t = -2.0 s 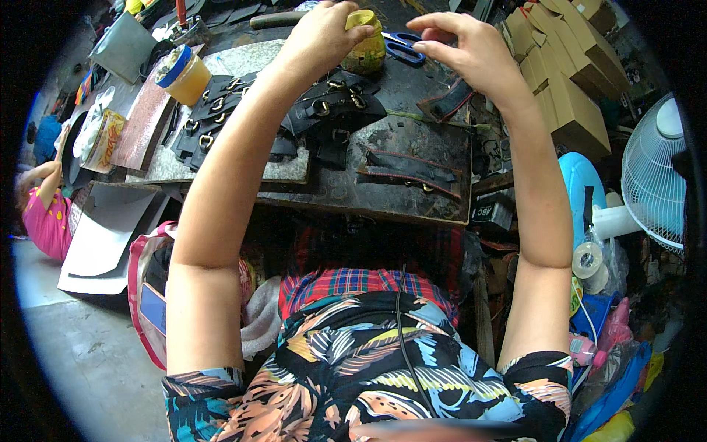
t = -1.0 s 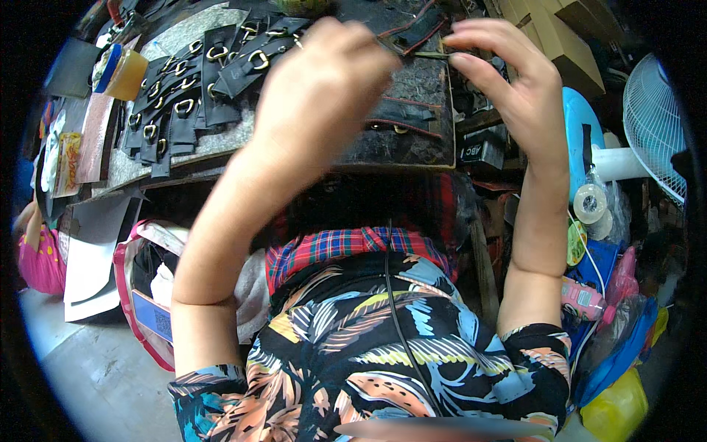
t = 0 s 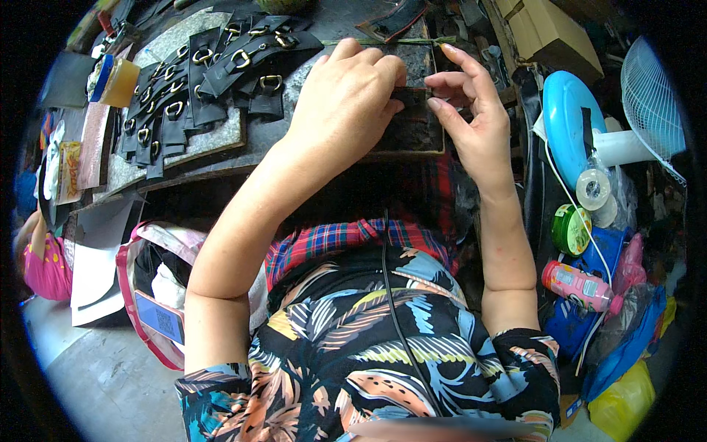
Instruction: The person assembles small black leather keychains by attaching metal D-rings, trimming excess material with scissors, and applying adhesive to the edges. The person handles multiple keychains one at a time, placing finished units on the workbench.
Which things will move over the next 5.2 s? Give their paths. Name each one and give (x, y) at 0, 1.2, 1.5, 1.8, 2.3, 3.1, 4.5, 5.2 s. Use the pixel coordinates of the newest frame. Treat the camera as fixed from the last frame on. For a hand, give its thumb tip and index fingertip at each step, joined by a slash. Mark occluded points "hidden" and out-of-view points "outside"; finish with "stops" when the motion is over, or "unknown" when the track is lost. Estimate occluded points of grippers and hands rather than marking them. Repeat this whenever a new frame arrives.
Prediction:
black red-edged leather strap: (407, 102) (362, 113) (360, 117) (356, 106) (361, 83) (398, 22) (393, 12) (393, 12)
left hand: (392, 102)/(397, 77) (389, 82)/(388, 85) (387, 85)/(381, 88) (375, 73)/(376, 82) (369, 59)/(375, 60) (292, 16)/outside outside outside
right hand: (429, 101)/(442, 49) (426, 107)/(403, 77) (427, 120)/(397, 90) (428, 85)/(415, 54) (396, 84)/(414, 17) (402, 5)/outside outside outside

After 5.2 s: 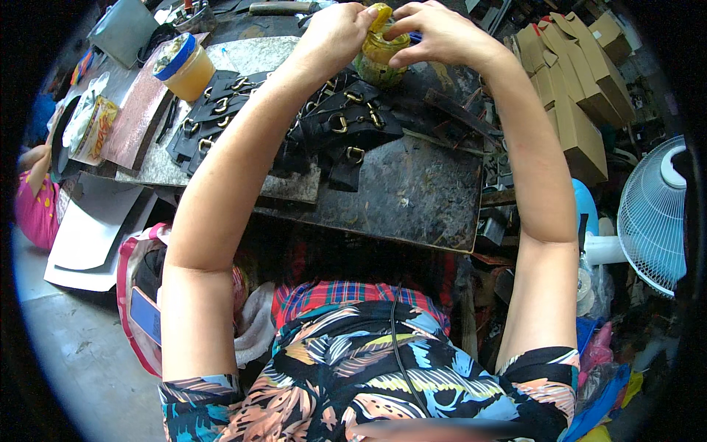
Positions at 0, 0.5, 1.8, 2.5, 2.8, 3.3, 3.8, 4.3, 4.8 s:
blue-handled scissors: (414, 38) (414, 38) (414, 38) (414, 38) (414, 38) (414, 38) (406, 34) (501, 160) (479, 254)
black red-edged leather strap: (351, 123) (351, 123) (408, 223) (424, 213) (432, 209) (395, 215) (382, 222) (387, 209) (398, 221)
left hand: (376, 9)/(363, 23) (384, 53)/(367, 31) (430, 197)/(433, 195) (434, 203)/(433, 189) (427, 207)/(443, 195) (413, 197)/(419, 180) (405, 195)/(403, 174) (405, 191)/(397, 157) (422, 199)/(409, 160)
right hand: (396, 61)/(395, 33) (412, 73)/(417, 45) (455, 199)/(470, 147) (454, 202)/(464, 145) (456, 201)/(468, 145) (452, 119)/(457, 77) (419, 38)/(411, 8) (507, 187)/(524, 111) (468, 283)/(519, 226)

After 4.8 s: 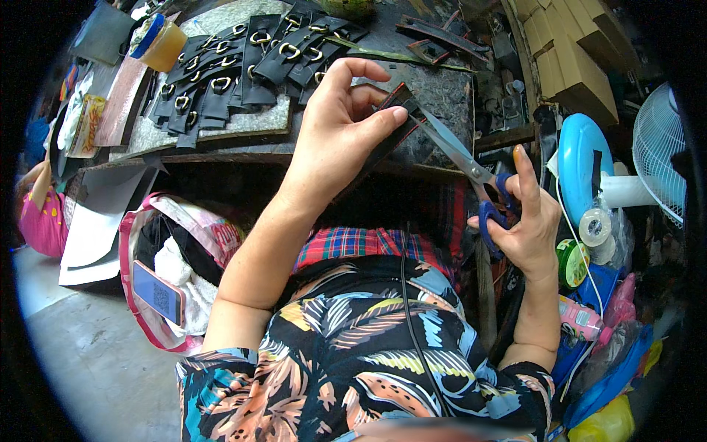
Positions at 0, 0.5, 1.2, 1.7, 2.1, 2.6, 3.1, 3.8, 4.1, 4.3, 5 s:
blue-handled scissors: (478, 173) (478, 185) (458, 183) (444, 111) (429, 102) (425, 109) (425, 109) (472, 140) (473, 190) (473, 192) (474, 202)
black red-edged leather strap: (383, 146) (387, 156) (386, 150) (375, 165) (384, 134) (382, 125) (407, 168) (351, 163) (355, 167) (357, 170) (366, 172)
left hand: (402, 114)/(383, 77) (413, 128)/(398, 87) (403, 129)/(389, 90) (390, 122)/(376, 71) (352, 83)/(342, 55) (358, 71)/(342, 43) (420, 183)/(414, 163) (374, 125)/(378, 128) (389, 125)/(391, 128) (394, 125)/(396, 131) (405, 132)/(407, 134)
right hand: (475, 217)/(521, 141) (469, 227)/(496, 151) (458, 226)/(466, 167) (466, 142)/(467, 74) (455, 131)/(455, 62) (423, 183)/(441, 94) (456, 168)/(485, 69) (487, 180)/(496, 106) (475, 238)/(511, 165) (473, 239)/(511, 173) (469, 249)/(512, 187)

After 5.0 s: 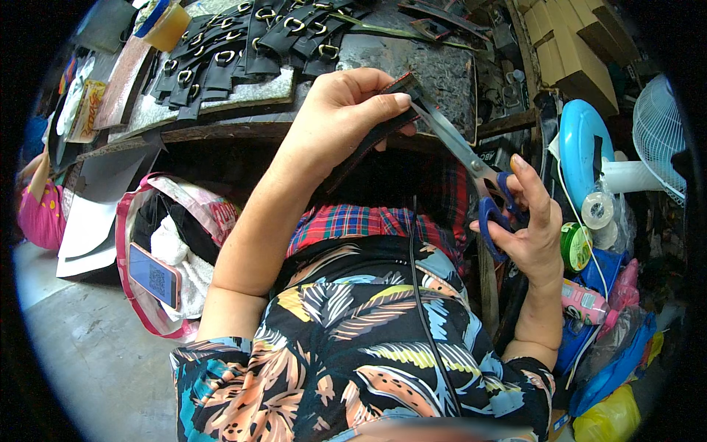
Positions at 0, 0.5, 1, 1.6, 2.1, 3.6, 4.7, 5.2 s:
blue-handled scissors: (479, 170) (476, 178) (472, 179) (464, 178) (461, 181) (482, 163) outside (482, 115)
black red-edged leather strap: (370, 139) (389, 140) (399, 137) (399, 131) (397, 131) (380, 139) (378, 122) (373, 114)
left hand: (409, 98)/(411, 103) (422, 113)/(419, 113) (425, 112)/(424, 116) (423, 107)/(422, 111) (418, 103)/(418, 111) (417, 100)/(420, 101) (399, 79)/(405, 90) (395, 69)/(401, 76)
right hand: (474, 223)/(517, 154) (473, 230)/(510, 146) (464, 225)/(493, 161) (454, 222)/(477, 176) (448, 221)/(473, 185) (482, 203)/(498, 166) outside (488, 154)/(513, 77)

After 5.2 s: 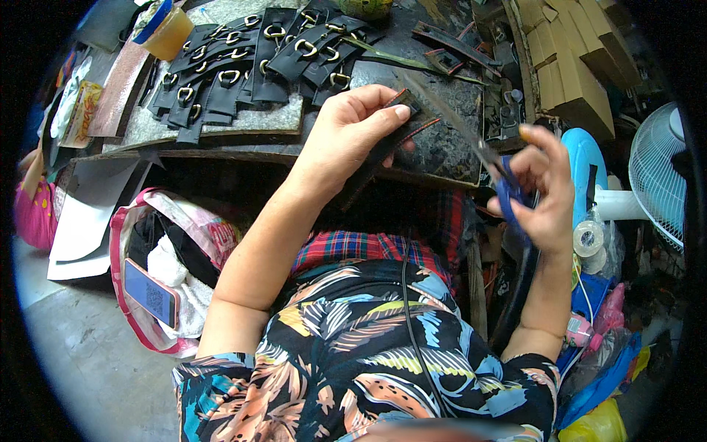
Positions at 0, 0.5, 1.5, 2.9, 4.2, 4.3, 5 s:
blue-handled scissors: (489, 160) (486, 192) (478, 195) (471, 197) (503, 68) (497, 56) (439, 19)
black red-edged leather strap: (381, 151) (381, 155) hidden (384, 161) (433, 108) (428, 104) (395, 102)
right hand: (489, 195)/(522, 122) (483, 232)/(520, 171) (469, 237)/(503, 165) (462, 237)/(486, 163) (504, 81)/(515, 39) (501, 61)/(507, 24) (447, 4)/outside

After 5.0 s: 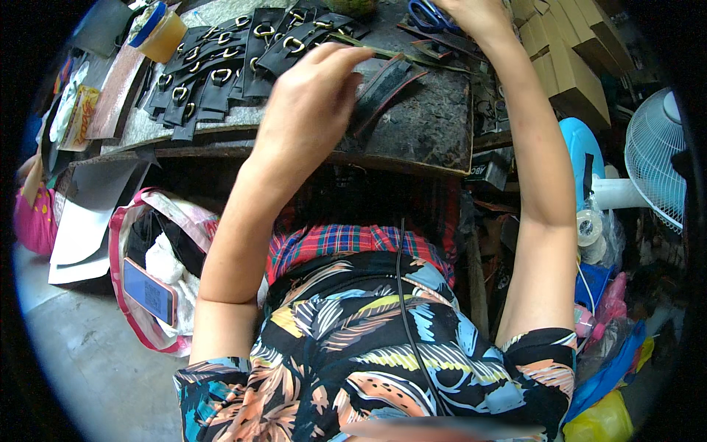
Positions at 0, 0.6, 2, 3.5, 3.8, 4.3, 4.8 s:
blue-handled scissors: (426, 13) (428, 9) (428, 9) (428, 9) (428, 9) (471, 1) (485, 166)
black red-edged leather strap: (381, 93) (377, 96) (398, 160) (381, 133) (382, 131) (383, 129) (380, 138)
left hand: (355, 75)/(369, 51) (338, 126)/(329, 90) (388, 118)/(394, 120) (405, 96)/(408, 99) (401, 95)/(405, 95) (399, 89)/(402, 90) (406, 97)/(408, 100)
right hand: outside (423, 66)/(422, 32) (413, 136)/(429, 63) (448, 81)/(461, 32) (442, 6)/outside (467, 3)/outside (479, 211)/(512, 140)

